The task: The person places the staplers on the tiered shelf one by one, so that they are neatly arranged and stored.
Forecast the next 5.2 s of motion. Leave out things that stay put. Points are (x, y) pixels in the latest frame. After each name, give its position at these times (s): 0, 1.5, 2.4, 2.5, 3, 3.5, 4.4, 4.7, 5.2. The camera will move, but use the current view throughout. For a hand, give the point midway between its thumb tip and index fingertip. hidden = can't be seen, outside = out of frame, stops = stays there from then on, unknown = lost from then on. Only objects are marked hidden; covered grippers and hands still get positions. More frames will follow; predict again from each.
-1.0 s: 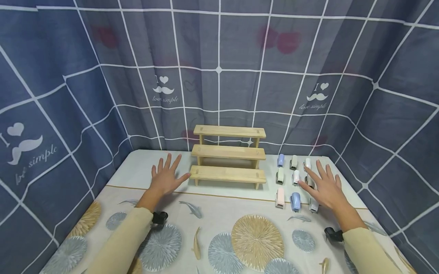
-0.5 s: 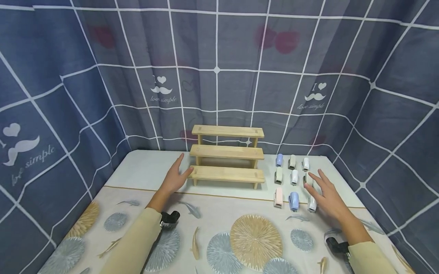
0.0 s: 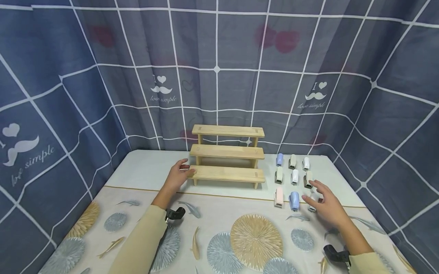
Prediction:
white mini stapler: (313, 205) (313, 201) (311, 199) (311, 198) (307, 188) (291, 178) (257, 162) (245, 156) (227, 140)
right hand: (307, 191) (312, 201) (310, 199) (309, 198) (305, 188) (291, 178) (257, 163) (244, 156) (225, 140)

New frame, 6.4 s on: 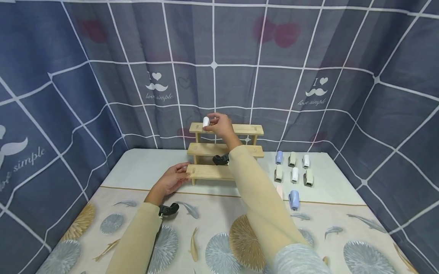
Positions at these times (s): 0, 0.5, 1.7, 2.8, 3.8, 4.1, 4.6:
right hand: (203, 122) (203, 122) (213, 128) (257, 155) (288, 188) (292, 196) (293, 199)

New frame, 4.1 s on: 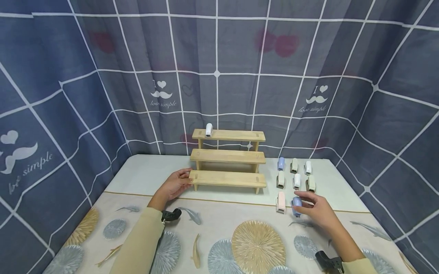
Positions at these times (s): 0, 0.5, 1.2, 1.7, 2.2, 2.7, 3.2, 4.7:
blue mini stapler: (296, 206) (297, 206) (297, 205) (296, 205) (296, 205) (295, 205) (294, 201) (276, 184)
right hand: (294, 202) (296, 206) (296, 206) (295, 207) (295, 207) (294, 205) (293, 202) (275, 185)

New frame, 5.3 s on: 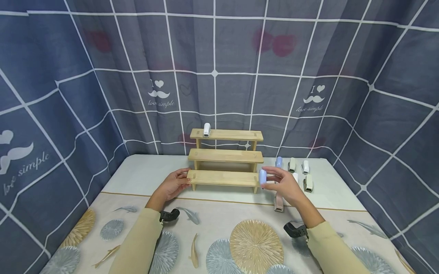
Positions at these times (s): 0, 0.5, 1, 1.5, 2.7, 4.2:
blue mini stapler: (263, 177) (252, 170) (243, 158) (234, 144) (228, 129) (228, 130)
right hand: (261, 178) (251, 169) (240, 158) (232, 143) (226, 128) (228, 128)

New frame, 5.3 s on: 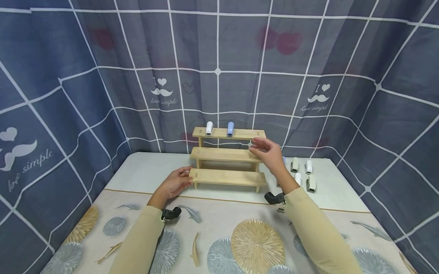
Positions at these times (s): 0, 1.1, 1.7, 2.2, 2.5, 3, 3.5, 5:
pink mini stapler: (281, 207) (281, 207) (281, 201) (281, 201) (280, 201) (280, 200) (280, 201) (274, 198)
right hand: (251, 144) (278, 184) (280, 198) (281, 199) (281, 200) (280, 200) (279, 200) (272, 197)

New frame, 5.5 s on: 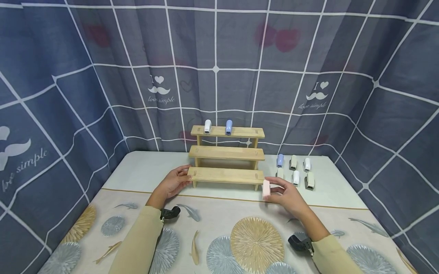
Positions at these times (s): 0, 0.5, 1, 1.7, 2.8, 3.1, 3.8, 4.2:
pink mini stapler: (266, 190) (265, 183) (260, 169) (254, 147) (249, 126) stops
right hand: (264, 190) (263, 182) (258, 169) (253, 147) (247, 125) stops

